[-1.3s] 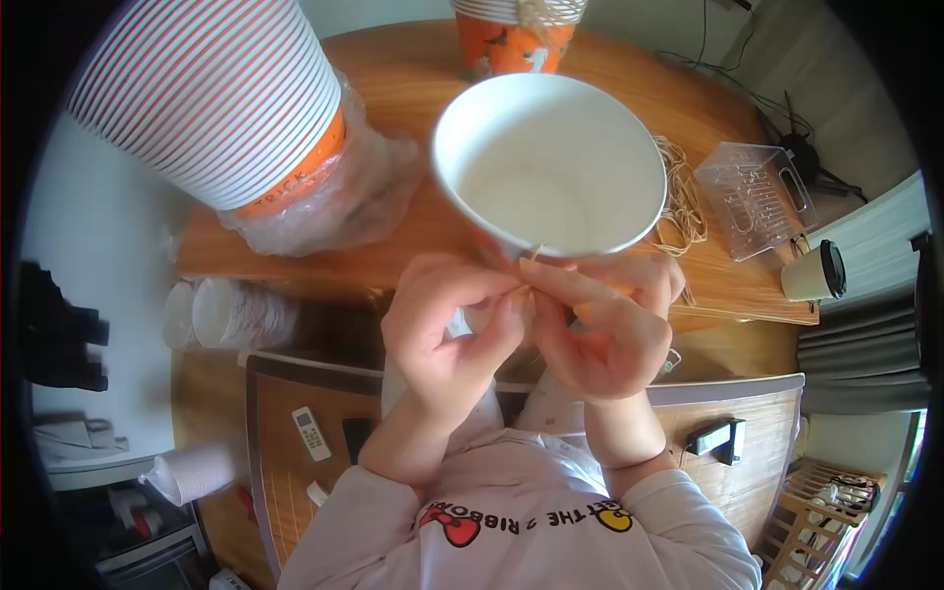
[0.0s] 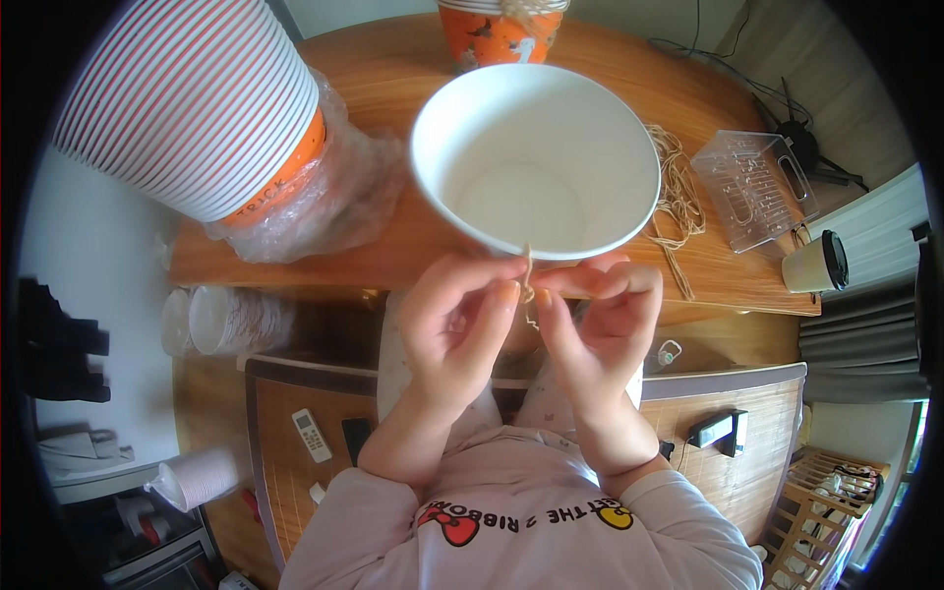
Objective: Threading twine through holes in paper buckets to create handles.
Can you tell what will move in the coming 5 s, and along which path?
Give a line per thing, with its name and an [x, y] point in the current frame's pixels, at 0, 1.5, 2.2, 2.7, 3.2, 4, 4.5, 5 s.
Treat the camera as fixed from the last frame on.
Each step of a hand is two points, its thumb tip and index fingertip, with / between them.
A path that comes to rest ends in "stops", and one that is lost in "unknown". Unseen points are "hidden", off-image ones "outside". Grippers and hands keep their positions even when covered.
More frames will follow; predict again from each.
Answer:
orange Halloween paper bucket: [534, 165] [525, 158] [525, 158] [525, 158] [552, 206] [543, 358] [541, 356] [551, 345]
piece of twine: [528, 291] [527, 273] [535, 299] [528, 323] [622, 398] [539, 489] [546, 479] [546, 477]
left hand: [507, 286]/[515, 267] [507, 281]/[517, 270] [532, 292]/[537, 286] [506, 282]/[479, 251] [374, 254]/[468, 144] [445, 454]/[438, 301] [464, 467]/[483, 397] [473, 411]/[476, 299]
right hand: [533, 300]/[595, 288] [522, 303]/[568, 293] [514, 352]/[524, 345] [516, 392]/[525, 383] [697, 481]/[675, 457] [655, 290]/[660, 278] [646, 279]/[650, 262] [653, 265]/[653, 250]

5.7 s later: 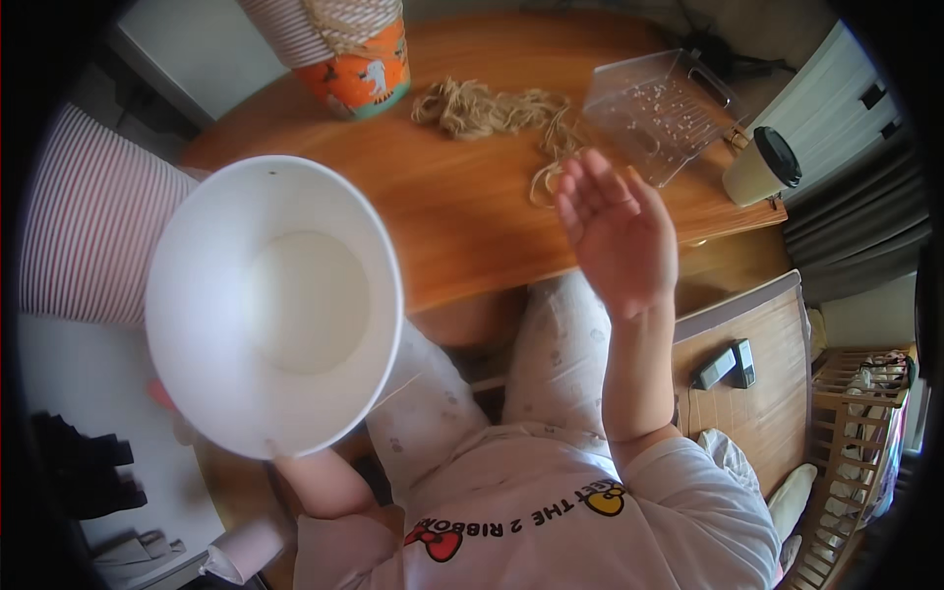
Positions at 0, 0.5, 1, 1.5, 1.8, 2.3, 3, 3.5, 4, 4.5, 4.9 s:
orange Halloween paper bucket: [274, 307] [291, 295] [420, 364] [450, 285] [444, 227] stops
piece of twine: [274, 451] [303, 473] [523, 461] [491, 260] [462, 250] [496, 272] [548, 263] [556, 271] [555, 272] [558, 260] [559, 258]
left hand: [247, 358]/[297, 251] [304, 375]/[330, 291] [325, 339]/[322, 261] [283, 326]/[253, 276] [436, 434]/[448, 422] [439, 371]/[493, 348] [455, 388]/[486, 404] [485, 397]/[511, 392] [486, 394]/[484, 390] [430, 348]/[416, 362] [427, 341]/[410, 358]
right hand: [639, 175]/[590, 156] [463, 382]/[449, 350] [682, 335]/[653, 346] [681, 344]/[632, 363] [500, 409]/[508, 403] [522, 411]/[497, 412] [574, 355]/[615, 322] [501, 409]/[518, 381] [480, 420]/[535, 381] [505, 413]/[570, 367] [509, 394]/[564, 372]

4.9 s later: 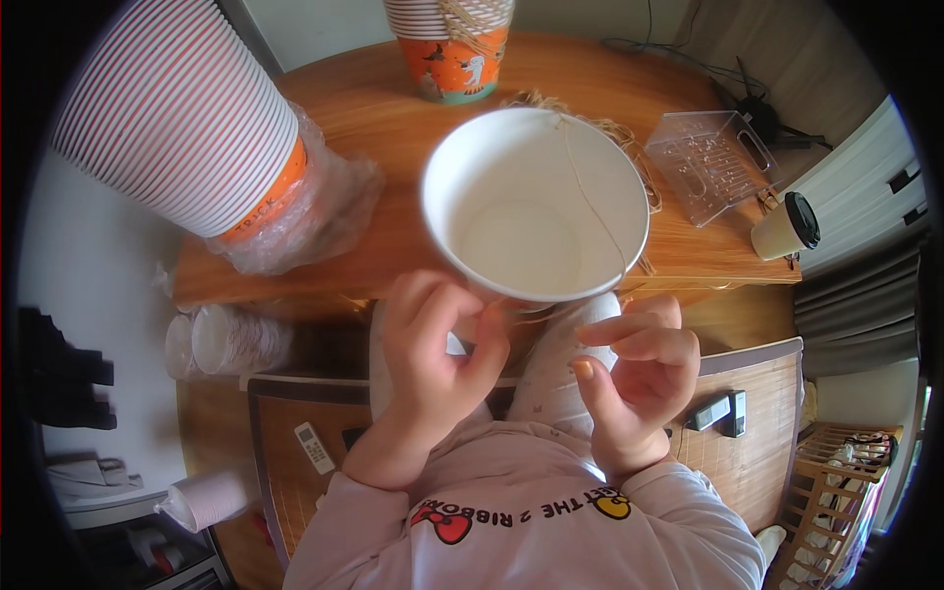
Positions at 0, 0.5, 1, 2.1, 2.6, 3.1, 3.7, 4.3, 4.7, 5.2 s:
piece of twine: [621, 258] [620, 257] [620, 258] [622, 261] [621, 258] [623, 257] [622, 259] [605, 224] [605, 227] [628, 251]
left hand: [489, 308]/[472, 318] [493, 302]/[479, 321] [494, 318]/[484, 325] [512, 369]/[511, 367] [516, 362]/[512, 363] [498, 346]/[494, 344] [493, 311]/[490, 313] [498, 309]/[492, 299] [505, 323]/[495, 314] [493, 311]/[511, 314]
right hand: [562, 364]/[619, 346] [560, 365]/[610, 350] [555, 361]/[601, 350] [532, 357]/[569, 348] [524, 357]/[566, 346] [527, 388]/[558, 338] [537, 390]/[565, 365] [513, 317]/[503, 255] [519, 319]/[512, 272] [509, 383]/[514, 379]

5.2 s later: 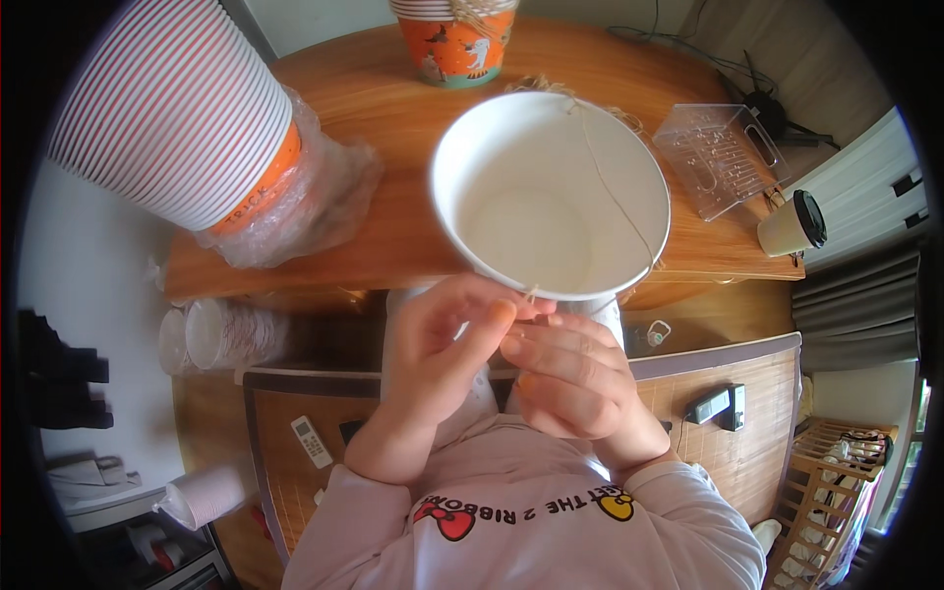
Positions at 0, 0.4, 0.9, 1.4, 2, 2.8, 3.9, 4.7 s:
piece of twine: [645, 248] [644, 252] [642, 263] [643, 270] [644, 264] [645, 263] [636, 269] [627, 262]
left hand: [503, 309]/[522, 311] [523, 324]/[523, 310] [517, 327]/[515, 318] [512, 333]/[510, 314] [515, 348]/[519, 325] [505, 339]/[511, 320] [492, 331]/[491, 315] [494, 341]/[491, 327]
right hand: [518, 383]/[525, 380] [532, 340]/[551, 316] [527, 362]/[532, 353] [535, 359]/[557, 358] [520, 358]/[549, 345] [510, 359]/[537, 333] [520, 357]/[535, 340] [525, 345]/[534, 327]

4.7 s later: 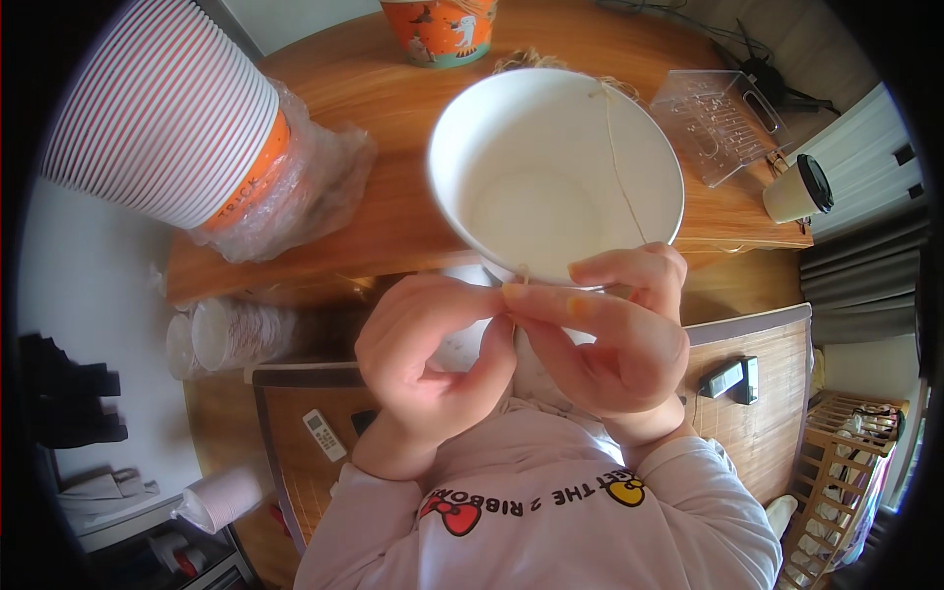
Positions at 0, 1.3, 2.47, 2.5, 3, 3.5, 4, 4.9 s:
orange Halloween paper bucket: [555, 178] [556, 174] [555, 174] [556, 175] [546, 171] [548, 165] [543, 165] [539, 164]
piece of twine: [636, 224] [646, 220] [664, 218] [665, 219] [668, 212] [636, 228] [611, 230] [606, 238]
left hand: [499, 315]/[495, 299] [502, 306]/[504, 295] [529, 303]/[534, 286] [529, 303]/[534, 287] [532, 295]/[531, 283] [525, 285]/[528, 283] [526, 323]/[524, 302] [531, 332]/[520, 324]
right hand: [532, 317]/[540, 296] [531, 305]/[580, 340] [553, 306]/[613, 299] [552, 305]/[612, 298] [540, 309]/[600, 295] [538, 314]/[594, 316] [535, 321]/[579, 319] [553, 331]/[604, 338]

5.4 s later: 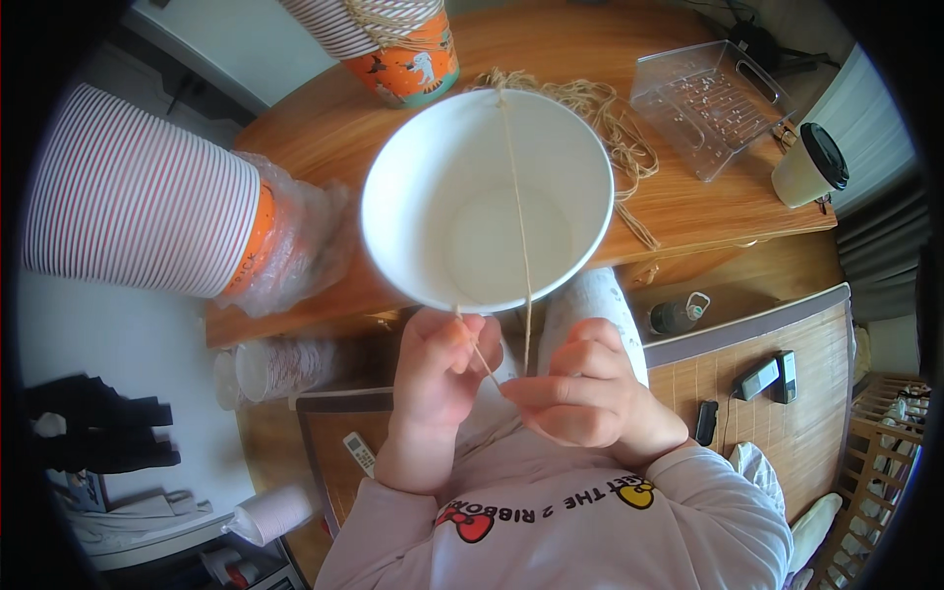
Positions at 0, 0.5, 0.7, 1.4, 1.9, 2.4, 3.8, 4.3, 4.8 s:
orange Halloween paper bucket: [487, 201] [493, 206] [474, 225] outside hidden hidden outside outside outside
piece of twine: [527, 280] [557, 264] [598, 214] outside outside outside outside outside outside
left hand: [449, 322]/[467, 351] [462, 306]/[421, 277] [426, 337]/[409, 333] [248, 174]/[218, 139] unknown
right hand: [528, 408]/[539, 412] [538, 375]/[565, 339] [583, 304]/[593, 257] [514, 251]/[505, 193] [488, 259]/[492, 210] [487, 261]/[490, 214] [494, 259]/[496, 217] stops

